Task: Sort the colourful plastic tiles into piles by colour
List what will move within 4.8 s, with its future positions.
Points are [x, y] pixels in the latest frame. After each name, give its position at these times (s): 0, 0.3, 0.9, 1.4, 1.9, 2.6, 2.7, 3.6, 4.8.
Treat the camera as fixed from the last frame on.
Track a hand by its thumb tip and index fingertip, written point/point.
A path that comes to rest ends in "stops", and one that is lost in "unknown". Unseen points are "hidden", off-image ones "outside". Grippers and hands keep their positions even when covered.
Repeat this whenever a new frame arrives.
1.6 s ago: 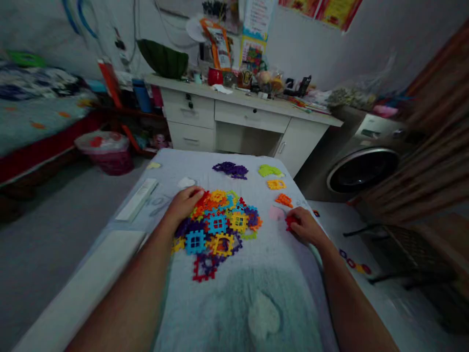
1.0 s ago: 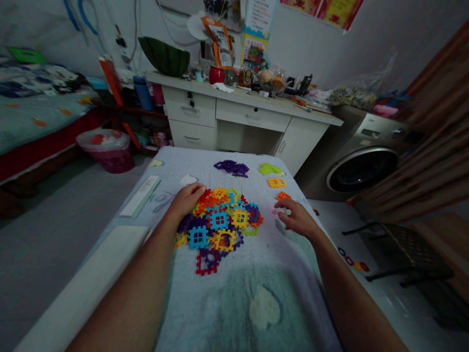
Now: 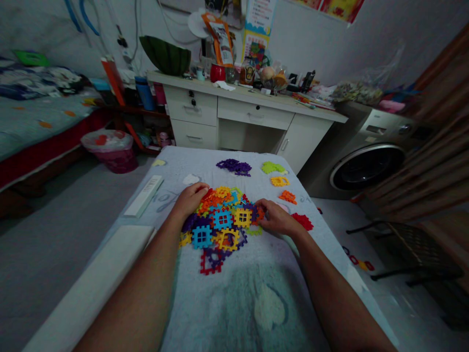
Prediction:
orange square tile: [259, 214] [265, 203] [284, 196] stops
purple plastic tile: hidden hidden hidden hidden [255, 207] [243, 171] stops
right hand: [261, 222]/[255, 210] [271, 203]/[271, 195] [290, 199]/[287, 194] [257, 208]/[255, 207] [255, 214]/[255, 213] [247, 172]/[251, 171] [247, 172]/[250, 170] [235, 191]/[225, 187] unknown

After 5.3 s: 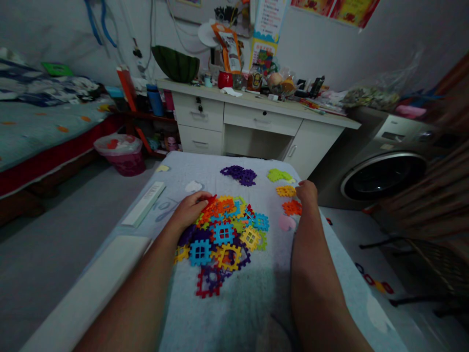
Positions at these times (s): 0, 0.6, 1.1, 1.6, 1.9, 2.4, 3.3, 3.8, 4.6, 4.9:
orange square tile: [225, 204] [225, 204] [224, 204] [234, 199] [273, 194] [289, 208] stops
orange window tile: hidden hidden hidden hidden hidden [210, 211] [212, 206] [216, 206] [303, 196] [305, 206]
left hand: [208, 203]/[212, 199] [208, 203]/[212, 199] [207, 201]/[212, 198] [209, 201]/[212, 198] [209, 201]/[212, 198] [210, 202]/[212, 199] [204, 197]/[210, 195] [208, 206]/[216, 200] [208, 198]/[209, 193] [194, 200]/[198, 193]
right hand: [300, 190]/[298, 186] [283, 186]/[286, 181] [231, 212]/[225, 207] [239, 194]/[237, 196] [278, 190]/[275, 189] [293, 203]/[289, 202] [222, 207]/[215, 202] [227, 206]/[221, 206] [309, 193]/[304, 192] [308, 200]/[304, 200]

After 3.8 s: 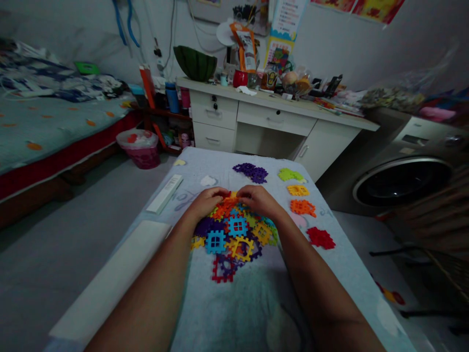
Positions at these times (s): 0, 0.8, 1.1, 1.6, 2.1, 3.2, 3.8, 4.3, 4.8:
orange window tile: [232, 199] [316, 196] [317, 206] [314, 209] stops
orange plastic tile: hidden [222, 203] [222, 203] [222, 203] [225, 201] [316, 195] [308, 207] stops
left hand: [222, 200]/[229, 195] [223, 192]/[223, 187] [210, 193]/[213, 187] [210, 197]/[213, 196] [219, 201]/[222, 195] [226, 201]/[228, 198] [226, 199]/[227, 195] stops
right hand: [241, 200]/[236, 200] [322, 193]/[317, 192] [320, 201]/[315, 201] [295, 186]/[291, 183] [233, 204]/[224, 194] [320, 197]/[317, 199] [321, 202]/[317, 203] [244, 204]/[237, 204] [240, 204]/[236, 205]

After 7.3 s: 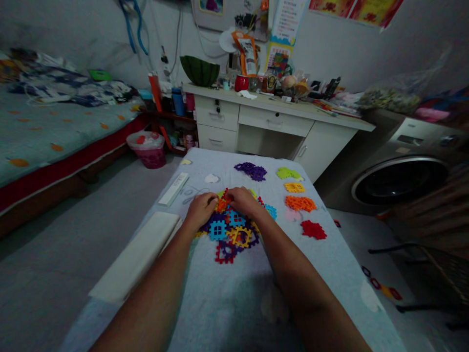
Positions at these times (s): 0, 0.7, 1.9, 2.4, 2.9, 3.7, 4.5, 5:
orange triangle tile: [226, 199] [261, 196] [312, 204] [310, 204] [310, 204] hidden hidden hidden
orange plastic tile: [221, 206] [221, 206] [221, 206] [221, 206] [229, 198] [304, 192] [303, 204] [303, 204]
right hand: [231, 202]/[226, 201] [270, 192]/[269, 193] [315, 195]/[312, 196] [237, 205]/[230, 199] [232, 205]/[227, 195] [306, 190]/[307, 190] [275, 195]/[273, 192] [255, 210]/[250, 196]

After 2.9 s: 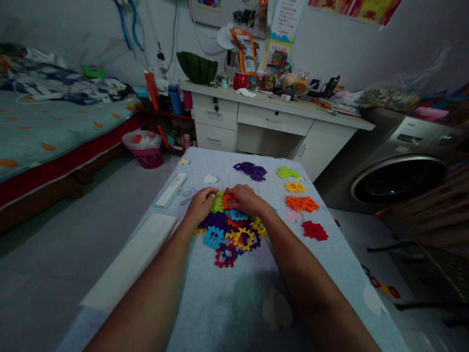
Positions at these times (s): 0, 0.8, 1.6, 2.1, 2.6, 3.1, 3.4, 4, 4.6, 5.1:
orange plastic tile: [229, 199] [306, 192] [306, 204] [306, 204] [306, 204] hidden hidden hidden hidden hidden
solid yellow square tile: hidden hidden [259, 222] [258, 215] [256, 208] [270, 192] [292, 185] stops
right hand: [232, 206]/[226, 196] [308, 190]/[309, 189] [276, 195]/[274, 192] [255, 211]/[250, 196] [255, 210]/[253, 200] [278, 194]/[275, 190] [298, 182]/[295, 179] [297, 182]/[293, 177] [294, 188]/[286, 188] [243, 190]/[238, 185]

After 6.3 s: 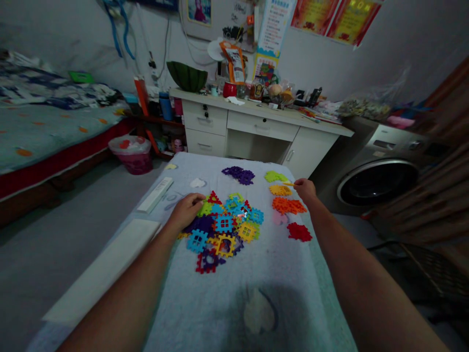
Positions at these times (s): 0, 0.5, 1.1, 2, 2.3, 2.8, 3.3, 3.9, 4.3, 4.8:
solid yellow square tile: [288, 184] [283, 189] [279, 190] stops
lime green square tile: [236, 198] [236, 198] [236, 198] [244, 190] [270, 172] [271, 174] stops
red triangle tile: [213, 198] [213, 198] [213, 198] [213, 198] [213, 198] [213, 198] [213, 198] [213, 196] [229, 189] [303, 215]
right hand: [296, 188]/[294, 186] [295, 194]/[291, 190] [245, 195]/[240, 192] [249, 188]/[250, 184] [273, 171]/[277, 169] unknown

